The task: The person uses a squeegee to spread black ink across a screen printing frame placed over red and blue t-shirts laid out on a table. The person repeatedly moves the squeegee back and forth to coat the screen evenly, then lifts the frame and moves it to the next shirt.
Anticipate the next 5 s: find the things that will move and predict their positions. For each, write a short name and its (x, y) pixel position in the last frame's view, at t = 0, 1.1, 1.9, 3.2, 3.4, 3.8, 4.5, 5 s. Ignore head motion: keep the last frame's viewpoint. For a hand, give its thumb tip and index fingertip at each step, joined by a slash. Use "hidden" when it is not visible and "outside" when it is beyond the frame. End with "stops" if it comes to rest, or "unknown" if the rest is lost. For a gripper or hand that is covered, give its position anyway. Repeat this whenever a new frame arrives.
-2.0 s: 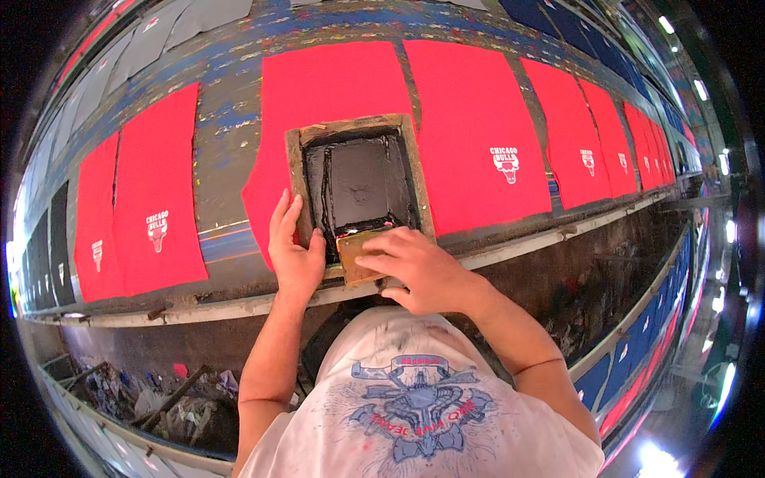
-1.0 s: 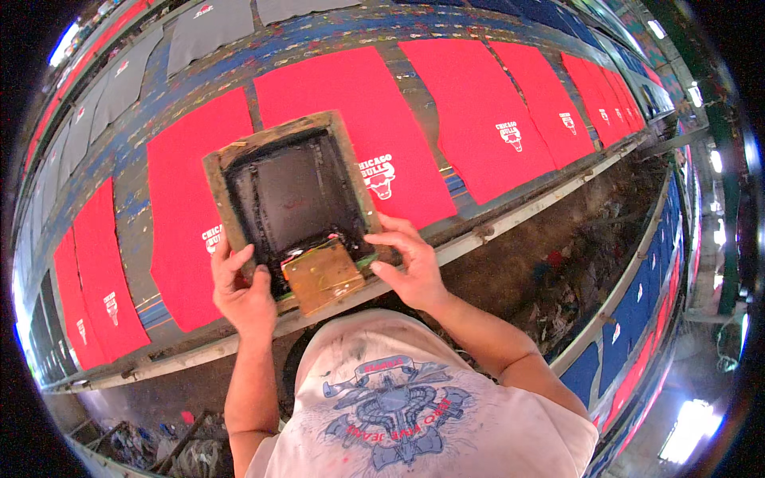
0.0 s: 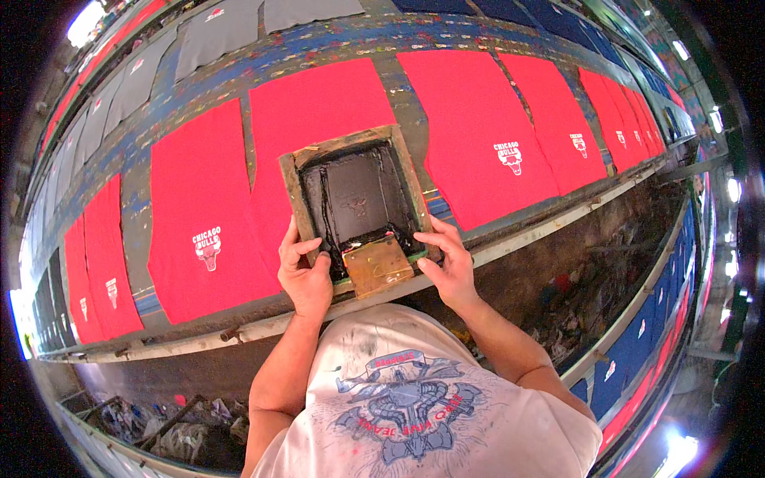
wooden screen printing frame: (357, 207) (358, 208) (360, 210) (358, 209) (358, 209) (355, 206) (339, 203) (247, 303)
wooden squeegee: (378, 265) (377, 264) (371, 263) (367, 234) (350, 169) (366, 254) (357, 272) (285, 369)
left hand: (322, 255)/(319, 243) (324, 254)/(319, 243) (326, 257)/(324, 250) (314, 239)/(307, 218) (317, 240)/(306, 220) (316, 244)/(304, 218) (296, 264)/(289, 247) (228, 372)/(223, 379)
right hand: (419, 262)/(417, 236) (406, 277)/(403, 249) (395, 272)/(373, 259) (389, 230)/(367, 228) (366, 168)/(342, 162) (383, 267)/(360, 254) (412, 258)/(405, 222) (345, 352)/(308, 315)

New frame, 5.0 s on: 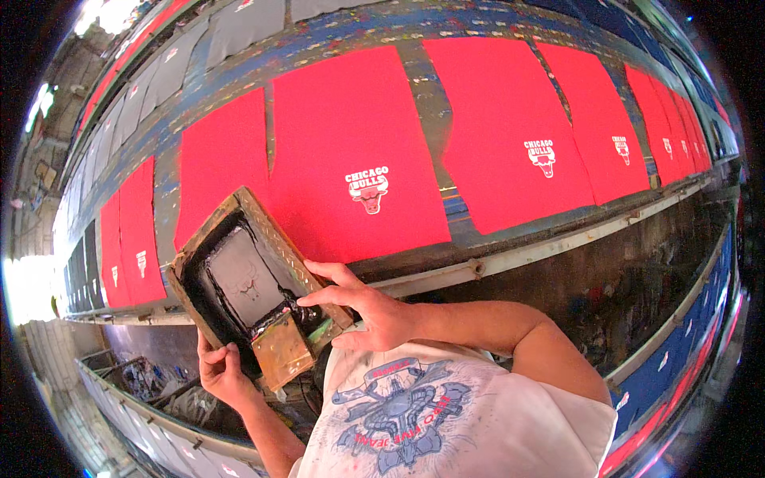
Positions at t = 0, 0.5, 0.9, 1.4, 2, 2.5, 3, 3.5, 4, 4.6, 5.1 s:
wooden screen printing frame: (253, 284) (261, 305) (304, 295) (501, 172) (535, 167) (535, 168) (536, 168) (532, 168) (530, 168) (537, 169) (537, 168)
wooden squeegee: (282, 350) (289, 364) (319, 359) (508, 248) (543, 223) (540, 220) (539, 220) (540, 220) (533, 222) (524, 166) (530, 193)
left hand: (232, 345)/(226, 351) (232, 344)/(237, 352) (266, 334)/(258, 327) (449, 232)/(452, 207) (501, 204)/(504, 196) (500, 201)/(502, 192) (498, 200)/(502, 193) (500, 199)/(503, 193) (498, 201)/(501, 195) (503, 194)/(498, 171) (501, 195)/(499, 168)
right hand: (337, 344)/(302, 304) (345, 372)/(312, 338) (386, 372)/(365, 330) (561, 238)/(556, 198) (584, 213)/(582, 183) (583, 209)/(580, 181) (581, 204)/(582, 177) (573, 234)/(576, 211) (566, 238)/(559, 221) (560, 162)/(547, 155) (562, 200)/(549, 187)

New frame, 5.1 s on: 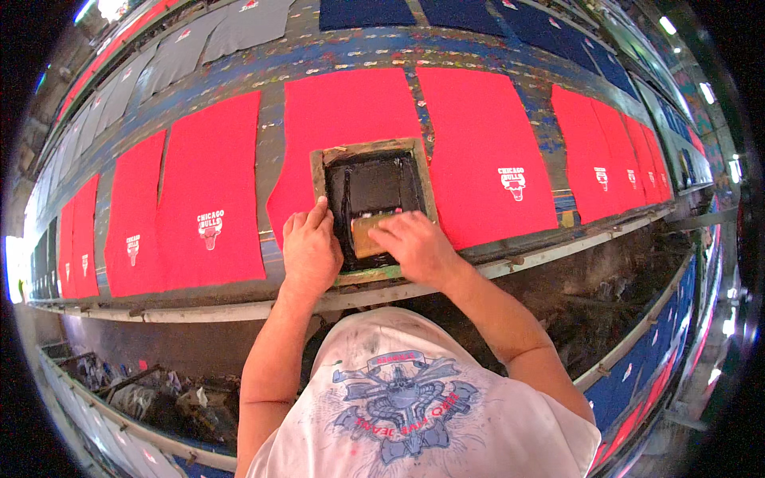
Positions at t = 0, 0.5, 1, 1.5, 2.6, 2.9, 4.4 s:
wooden screen printing frame: (374, 209) (378, 210) (375, 206) (366, 203) (370, 200) (407, 179) (507, 192)
wooden squeegee: (377, 234) (377, 174) (382, 243) (375, 261) (368, 267) (401, 255) (506, 242)
left hand: (327, 238)/(327, 211) (334, 235)/(331, 211) (331, 230)/(328, 207) (318, 227)/(317, 208) (320, 247)/(320, 230) (350, 229)/(351, 218) (472, 225)/(474, 218)
right hand: (393, 246)/(375, 231) (396, 177)/(373, 170) (405, 255)/(379, 242) (420, 288)/(413, 264) (425, 261)/(422, 227) (464, 248)/(465, 217) (546, 232)/(546, 213)

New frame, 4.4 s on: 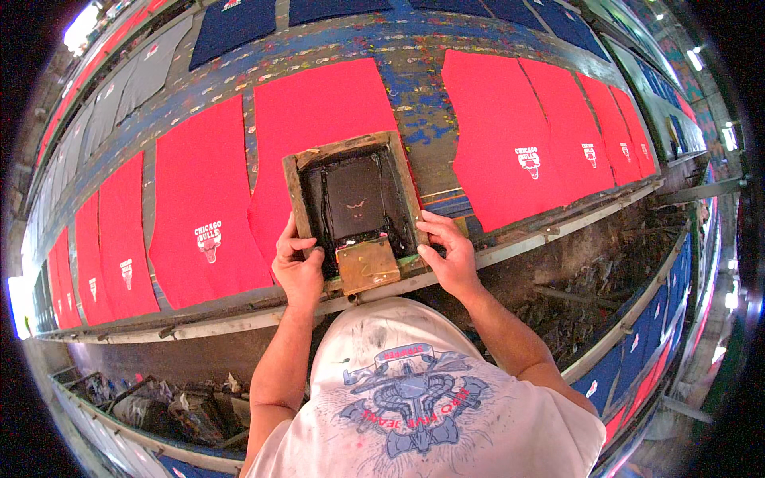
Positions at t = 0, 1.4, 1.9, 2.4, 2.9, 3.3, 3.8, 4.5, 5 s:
wooden screen printing frame: (355, 208) (356, 208) (356, 209) (356, 211) (354, 206) (354, 206) (373, 186) (522, 166) (522, 170)
wooden squeegee: (367, 265) (365, 240) (359, 224) (350, 184) (361, 252) (367, 267) (386, 257) (538, 217) (536, 217)
left hand: (319, 251)/(313, 246) (320, 248)/(306, 217) (310, 242)/(307, 218) (309, 241)/(306, 218) (311, 238)/(307, 217) (320, 247)/(304, 211) (324, 239)/(323, 210) (494, 202)/(502, 185) (492, 206)/(498, 191)
right hand: (419, 251)/(418, 225) (389, 236)/(372, 230) (378, 233)/(355, 222) (369, 181)/(349, 175) (380, 260)/(354, 250) (399, 260)/(396, 227) (429, 250)/(431, 218) (558, 211)/(556, 192) (560, 212)/(555, 196)

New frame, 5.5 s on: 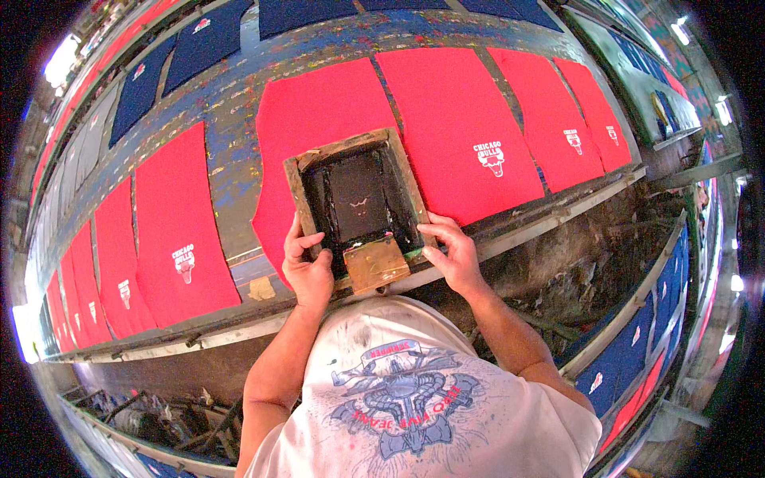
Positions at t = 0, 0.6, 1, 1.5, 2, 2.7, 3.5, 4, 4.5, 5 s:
wooden screen printing frame: (359, 206) (360, 205) (357, 206) (359, 204) (364, 206) (359, 205) (359, 210) (357, 203) (373, 184) (482, 162)
wooden squeegee: (375, 264) (377, 264) (376, 264) (368, 251) (366, 194) (370, 246) (370, 249) (377, 260) (392, 249) (499, 214)
left hand: (325, 254)/(322, 239) (326, 251)/(323, 239) (326, 252)/(321, 239) (322, 242)/(312, 217) (321, 237)/(320, 213) (312, 240)/(311, 221) (311, 248)/(311, 227) (321, 246)/(307, 213) (325, 235)/(325, 209) (446, 200)/(450, 187)
right hand: (424, 250)/(421, 227) (423, 250)/(422, 225) (423, 256)/(421, 233) (391, 256)/(373, 245) (387, 195)/(368, 188) (393, 257)/(365, 247) (388, 255)/(361, 246) (415, 243)/(413, 209) (435, 238)/(432, 208) (516, 209)/(519, 186)

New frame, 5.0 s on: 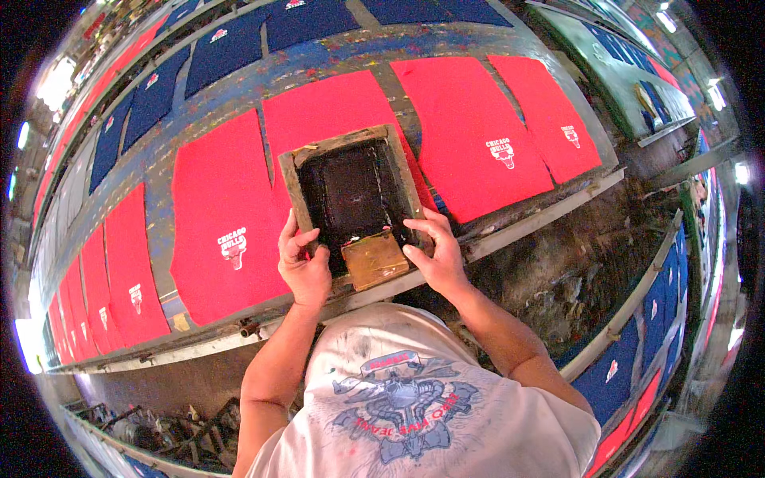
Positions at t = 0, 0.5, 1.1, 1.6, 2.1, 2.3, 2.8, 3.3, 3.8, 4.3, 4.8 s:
wooden screen printing frame: (355, 202) (367, 201) (370, 207) stops
wooden squeegee: (374, 259) (386, 257) (389, 256) (388, 255) (384, 258) (380, 252) (401, 202) (413, 196) (362, 179) (376, 235) (358, 171)
left hand: (319, 246)/(317, 234) (334, 248)/(329, 237) (337, 247)/(332, 237) (337, 248)/(332, 238) (333, 252)/(328, 241) (335, 252)/(325, 234) (325, 245)/(325, 218) (327, 233)/(335, 215) (329, 232)/(333, 218) (323, 242)/(326, 223) (321, 241)/(323, 222)
right hand: (402, 251)/(406, 223) (411, 248)/(414, 219) (418, 244)/(419, 217) (427, 235)/(429, 205) (408, 277)/(396, 260) (403, 270)/(386, 256) (412, 219)/(408, 197) (409, 209)/(417, 198) (376, 184)/(361, 170) (388, 242)/(368, 232) (375, 169)/(351, 167)

